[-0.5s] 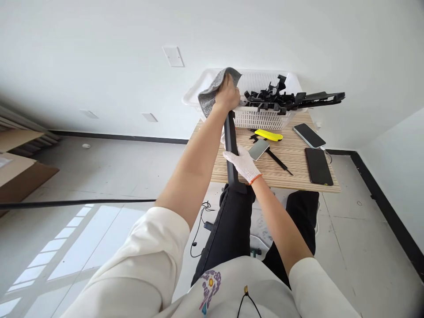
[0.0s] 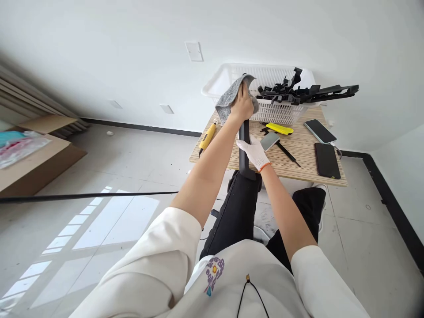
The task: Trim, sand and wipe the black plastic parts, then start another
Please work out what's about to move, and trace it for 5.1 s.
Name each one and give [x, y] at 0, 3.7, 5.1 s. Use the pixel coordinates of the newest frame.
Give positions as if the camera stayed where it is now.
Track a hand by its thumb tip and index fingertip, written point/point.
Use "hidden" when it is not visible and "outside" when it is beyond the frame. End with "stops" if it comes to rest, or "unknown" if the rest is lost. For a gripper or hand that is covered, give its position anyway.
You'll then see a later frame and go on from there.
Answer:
long black plastic part: [244, 131] [212, 122] [227, 120]
gray cloth: [233, 95] [208, 69] [231, 97]
left hand: [251, 98]/[244, 83] [182, 21]/[195, 43] [224, 89]/[225, 90]
right hand: [237, 141]/[238, 141] [224, 185]/[227, 177] [226, 182]/[232, 175]

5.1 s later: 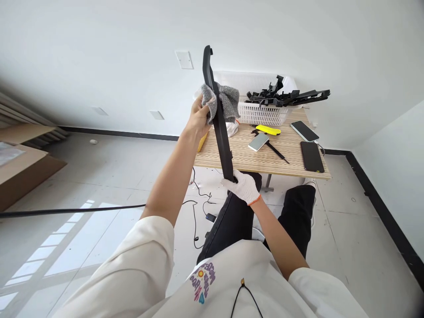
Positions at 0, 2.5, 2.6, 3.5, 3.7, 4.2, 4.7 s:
long black plastic part: [219, 122] [220, 119] [221, 119] [214, 125] [220, 126] [225, 127] [232, 125]
gray cloth: [221, 101] [205, 91] [205, 91] [208, 95] [215, 100] [215, 107] [219, 112]
left hand: [215, 94]/[216, 95] [200, 84]/[201, 93] unknown

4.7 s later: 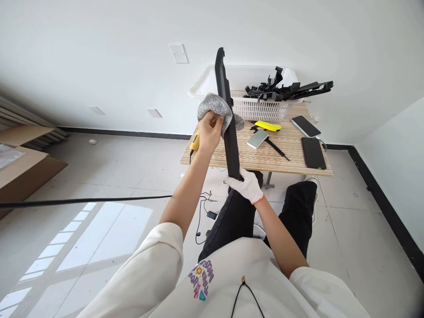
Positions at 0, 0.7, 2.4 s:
long black plastic part: [229, 122] [242, 129] [228, 143]
gray cloth: [215, 109] [231, 156] [230, 121]
left hand: [225, 112]/[221, 121] [236, 164]/[231, 162] [235, 123]/[227, 108]
right hand: [226, 179]/[229, 177] [231, 174]/[234, 170] [217, 171]/[221, 170]

